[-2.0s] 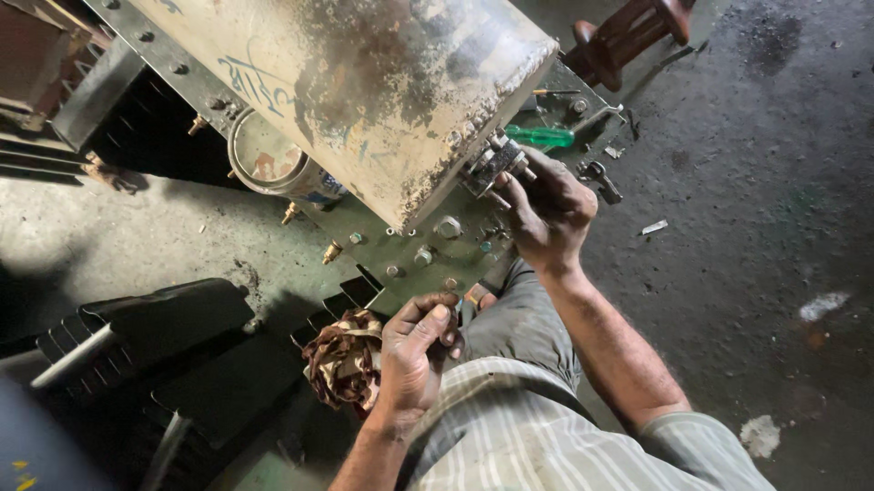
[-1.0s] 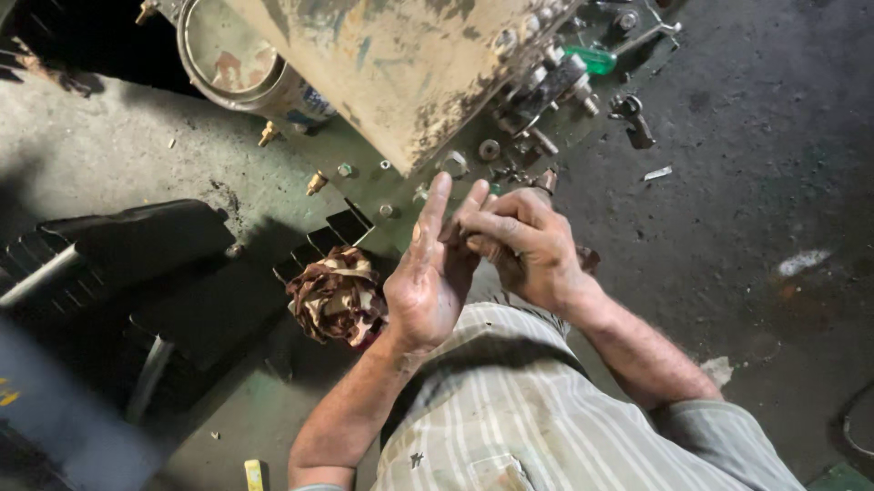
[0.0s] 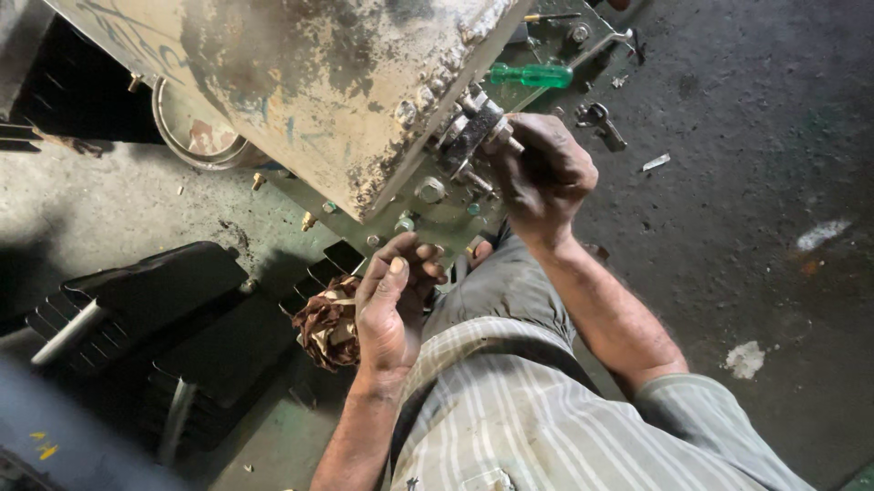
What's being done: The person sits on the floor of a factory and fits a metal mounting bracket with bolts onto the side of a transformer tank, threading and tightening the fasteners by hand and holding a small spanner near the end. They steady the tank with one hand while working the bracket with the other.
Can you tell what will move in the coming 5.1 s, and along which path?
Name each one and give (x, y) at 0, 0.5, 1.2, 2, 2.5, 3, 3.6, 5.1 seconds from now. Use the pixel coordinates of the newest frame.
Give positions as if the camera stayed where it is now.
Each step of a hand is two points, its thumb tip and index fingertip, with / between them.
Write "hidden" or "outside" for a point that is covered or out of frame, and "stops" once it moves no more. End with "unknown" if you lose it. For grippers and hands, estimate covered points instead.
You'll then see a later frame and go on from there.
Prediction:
small steel hex nut: (365, 198) (365, 198) (359, 226) (352, 259) (347, 290) (298, 283) (326, 272) (337, 276)
small steel hex nut: (389, 198) (389, 198) (441, 171) (515, 133) (499, 138) (503, 126) hidden hidden
left hand: (397, 262)/(409, 238) (336, 247)/(323, 235) (354, 212)/(347, 204) (348, 265)/(352, 253) (338, 298)/(346, 283) (299, 281)/(310, 267) (329, 276)/(339, 260) (333, 285)/(342, 272)
right hand: (506, 140)/(510, 128) (466, 199)/(466, 190) (418, 210)/(416, 198) (516, 146)/(524, 127) (499, 154)/(505, 136) (508, 138)/(519, 122) (525, 135)/(522, 126) (510, 149)/(520, 136)

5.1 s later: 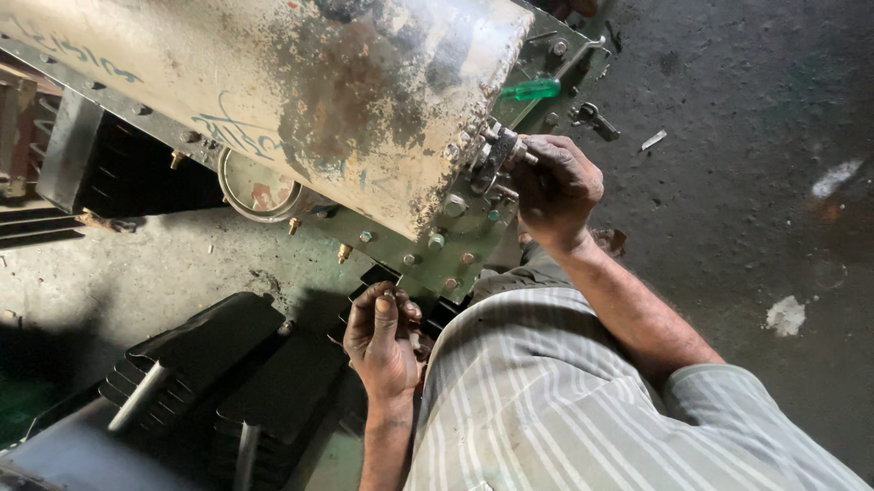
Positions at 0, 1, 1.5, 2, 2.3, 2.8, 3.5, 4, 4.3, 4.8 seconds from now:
small steel hex nut: (389, 293) (400, 290) (401, 290) (407, 286) (408, 287) (414, 287) (424, 282) (435, 285) stops
left hand: (383, 304)/(388, 291) (395, 297)/(399, 285) (397, 299)/(401, 287) (404, 293)/(408, 282) (403, 293)/(408, 282) (407, 293)/(415, 281) (418, 286)/(423, 277) (428, 288)/(435, 277) (430, 288)/(437, 280) (432, 288)/(440, 284)
right hand: (518, 158)/(525, 145) (512, 155)/(508, 137) (519, 150)/(518, 136) (521, 147)/(514, 137) (526, 142)/(512, 133) (513, 151)/(513, 135) (502, 145)/(505, 135) (517, 150)/(517, 144) (510, 121)/(501, 132) (520, 127)/(512, 143)

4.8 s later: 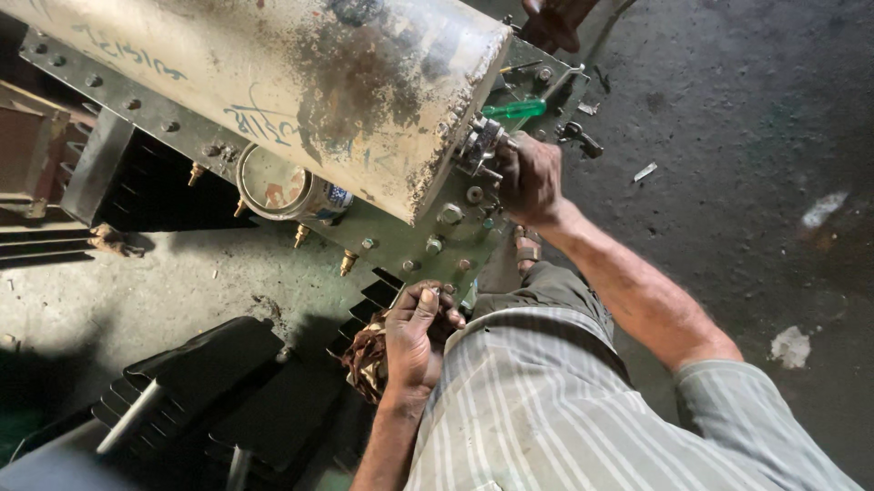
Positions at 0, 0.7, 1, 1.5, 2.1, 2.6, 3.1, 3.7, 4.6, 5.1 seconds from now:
left hand: (429, 291)/(437, 288) (436, 287)/(443, 282) (436, 285)/(444, 280) (434, 286)/(444, 281) (439, 283)/(449, 280) (446, 276)/(457, 273) (441, 271)/(449, 269) (444, 272)/(455, 270) (455, 261)/(461, 267) (452, 264)/(459, 269)
right hand: (510, 139)/(504, 155) (501, 144)/(503, 150) (505, 142)/(505, 148) (519, 139)/(512, 168) (510, 150)/(511, 142) (510, 138)/(502, 154) (506, 127)/(503, 140) (505, 139)/(507, 136) (515, 131)/(511, 132) (514, 135)/(506, 138)

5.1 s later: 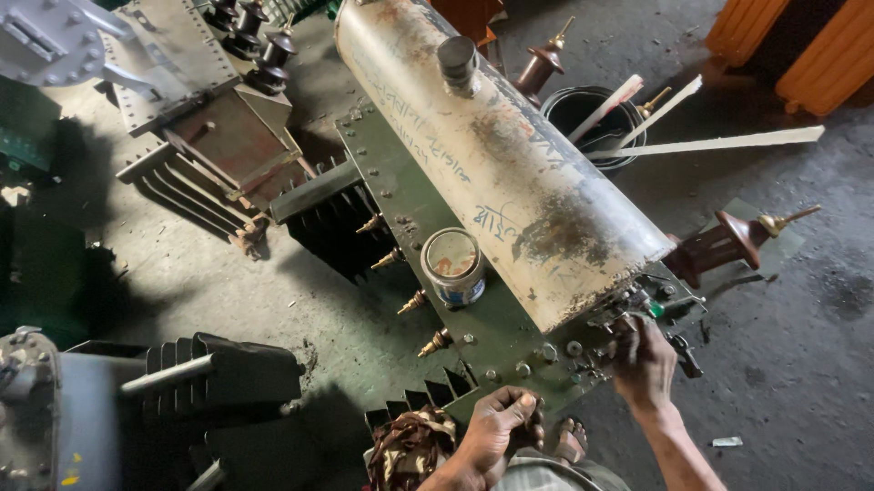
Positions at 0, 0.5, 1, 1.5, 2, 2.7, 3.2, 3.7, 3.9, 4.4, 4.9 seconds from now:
left hand: (530, 395)/(533, 404) (533, 397)/(538, 403) (510, 401)/(516, 403) (516, 403)/(521, 406) (510, 401)/(514, 402) (512, 398)/(517, 400) (511, 404)/(516, 407) (515, 397)/(522, 398) (513, 399)/(521, 400) (515, 399)/(522, 402) (509, 396)/(516, 397)
right hand: (630, 320)/(620, 320) (618, 326)/(619, 307) (621, 322)/(610, 322) (620, 321)/(609, 325) (612, 327)/(612, 331) (602, 319)/(603, 323) (608, 325)/(617, 319) (612, 324)/(614, 324) (604, 324)/(610, 323) (615, 326)/(617, 320) (616, 328)/(615, 325)

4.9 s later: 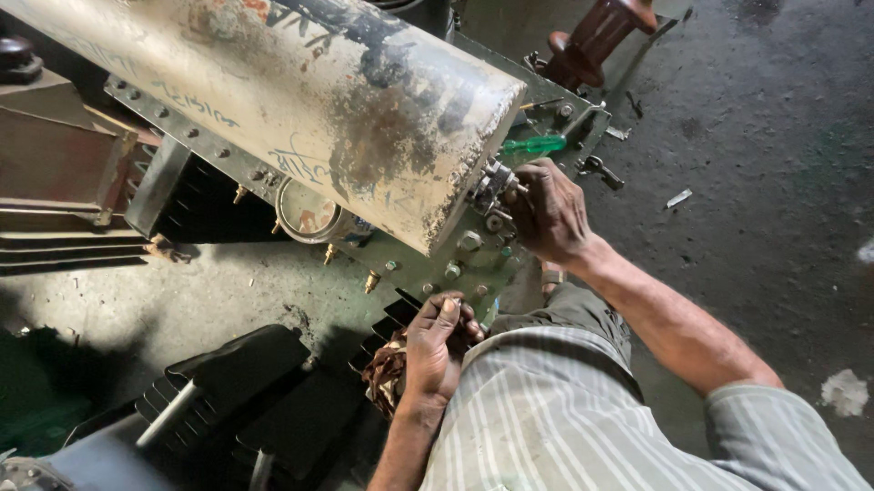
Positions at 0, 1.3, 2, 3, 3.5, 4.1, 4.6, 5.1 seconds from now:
small steel hex nut: (456, 299) (479, 288) (501, 289) (529, 209) (527, 210) (527, 206) stops
left hand: (450, 303)/(458, 299) (471, 289)/(483, 288) (494, 293)/(509, 288) (472, 305)/(492, 304) (471, 302)/(493, 303) (469, 305)/(489, 306) stops
right hand: (518, 190)/(519, 183) (528, 202)/(523, 200) (507, 304)/(500, 286) (530, 214)/(536, 196) (522, 218)/(537, 194) (524, 210)/(537, 198) (530, 206)/(543, 197) (532, 207)/(546, 197)

